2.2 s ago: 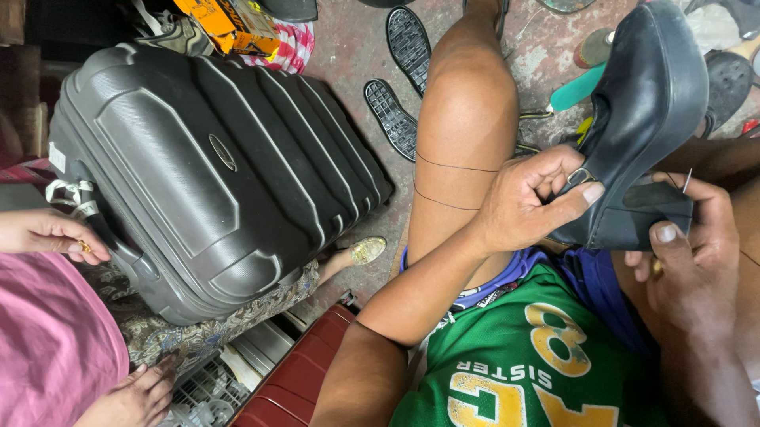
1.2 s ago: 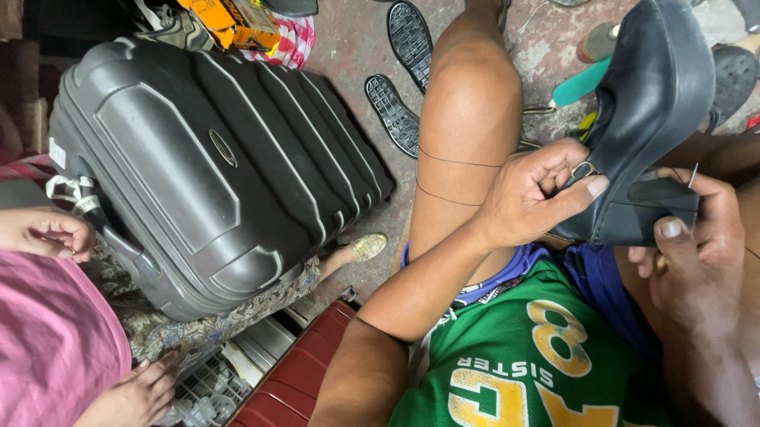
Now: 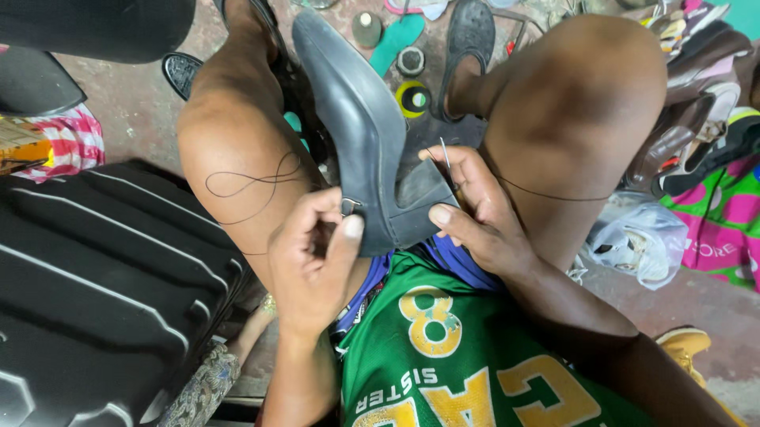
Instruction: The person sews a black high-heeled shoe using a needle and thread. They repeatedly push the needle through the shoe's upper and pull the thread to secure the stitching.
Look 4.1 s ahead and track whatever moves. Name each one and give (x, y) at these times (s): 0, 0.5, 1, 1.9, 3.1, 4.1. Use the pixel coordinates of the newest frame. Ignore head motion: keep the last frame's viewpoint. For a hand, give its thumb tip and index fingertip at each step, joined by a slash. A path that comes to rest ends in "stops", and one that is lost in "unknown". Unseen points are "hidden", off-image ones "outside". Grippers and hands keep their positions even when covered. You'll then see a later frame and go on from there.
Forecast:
black high-heeled shoe: (368, 140) (359, 159) (374, 154) (384, 128) (358, 135) (365, 145)
sewing awl needle: (451, 172) (439, 176) (456, 164) (495, 195) (396, 194) (395, 202)
black sewing thread: (267, 180) (268, 195) (299, 165) (330, 144) (303, 157) (316, 165)
left hand: (353, 221)/(353, 204) (390, 233)/(370, 199) (401, 238)/(373, 212) (375, 223)/(378, 192) (362, 218)/(355, 175) (357, 217)/(363, 175)
right hand: (436, 211)/(429, 156) (424, 220)/(414, 164) (437, 202)/(430, 146) (507, 203)/(498, 186) (429, 211)/(399, 184) (422, 209)/(400, 193)

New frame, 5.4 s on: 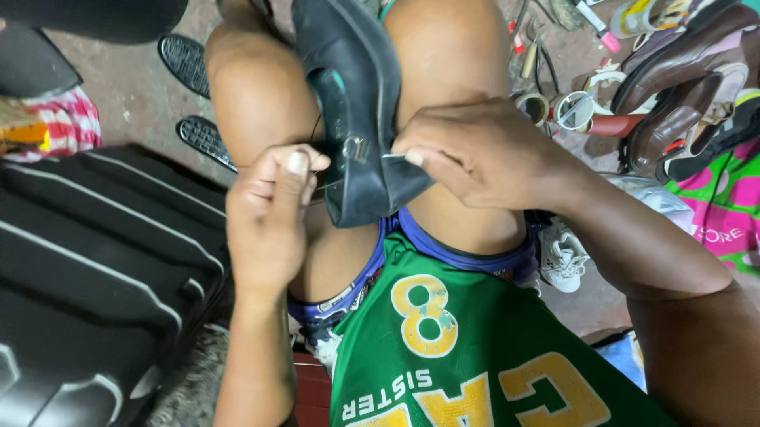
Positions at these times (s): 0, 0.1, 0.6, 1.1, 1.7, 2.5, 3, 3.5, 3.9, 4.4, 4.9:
black high-heeled shoe: (354, 104) (357, 96) (356, 87) (351, 83) (338, 57) (348, 62) (365, 35) (363, 39) (373, 36) (365, 78) (368, 67)
sewing awl needle: (401, 155) (397, 151) (386, 143) (393, 134) (436, 134) (469, 157) (367, 138) (390, 147) (409, 155) (412, 145) (413, 139)
black sewing thread: (316, 160) (275, 153) (275, 132) (270, 126) (378, 140) (316, 86) (327, 77) (412, 67) (482, 59) (453, 88) (294, 140)
left hand: (301, 149)/(324, 165) (315, 153)/(334, 150) (337, 165)/(348, 154) (332, 160)/(343, 151) (352, 155)/(331, 140) (332, 156)/(324, 123) (413, 166)/(358, 53) (418, 174)/(344, 47) (401, 153)/(352, 56) (350, 155)/(336, 133) (250, 146)/(235, 188)
right hand: (419, 158)/(402, 146) (418, 158)/(403, 146) (418, 167)/(400, 142) (388, 152)/(418, 122) (434, 144)/(479, 127) (450, 169)/(457, 155) (404, 146)/(413, 127) unknown

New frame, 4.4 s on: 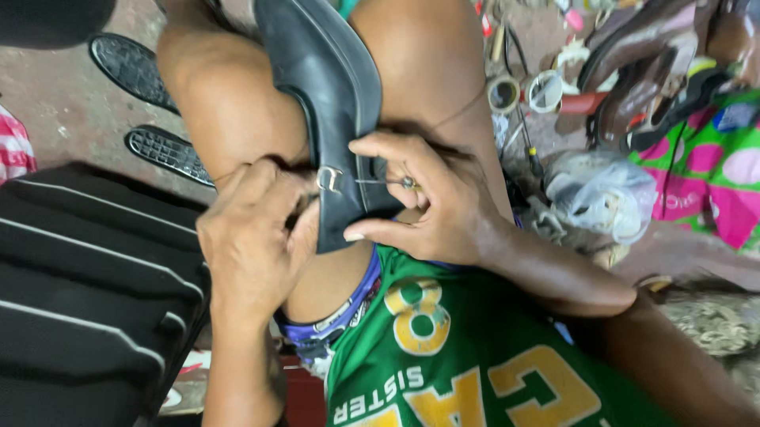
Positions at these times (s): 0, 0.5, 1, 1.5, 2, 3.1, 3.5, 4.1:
sewing awl needle: (394, 181) (394, 175) (410, 176) (424, 160) (410, 167) (379, 174) (368, 173) (368, 172)
black sewing thread: (433, 128) (268, 195) (238, 187) (237, 189) (452, 109) (431, 110) stops
left hand: (329, 195)/(312, 176) (219, 194)/(210, 239) (335, 202)/(319, 174) (303, 194)/(289, 221) (343, 203)/(327, 200) (354, 208)/(327, 167) (358, 217)/(323, 161) (362, 214)/(335, 165)
right hand: (356, 235)/(361, 144) (346, 209)/(355, 137) (385, 227)/(388, 110) (413, 178)/(421, 152) (375, 170)/(398, 181) (408, 181)/(379, 162) (409, 204)/(380, 167) (411, 198)/(384, 161)

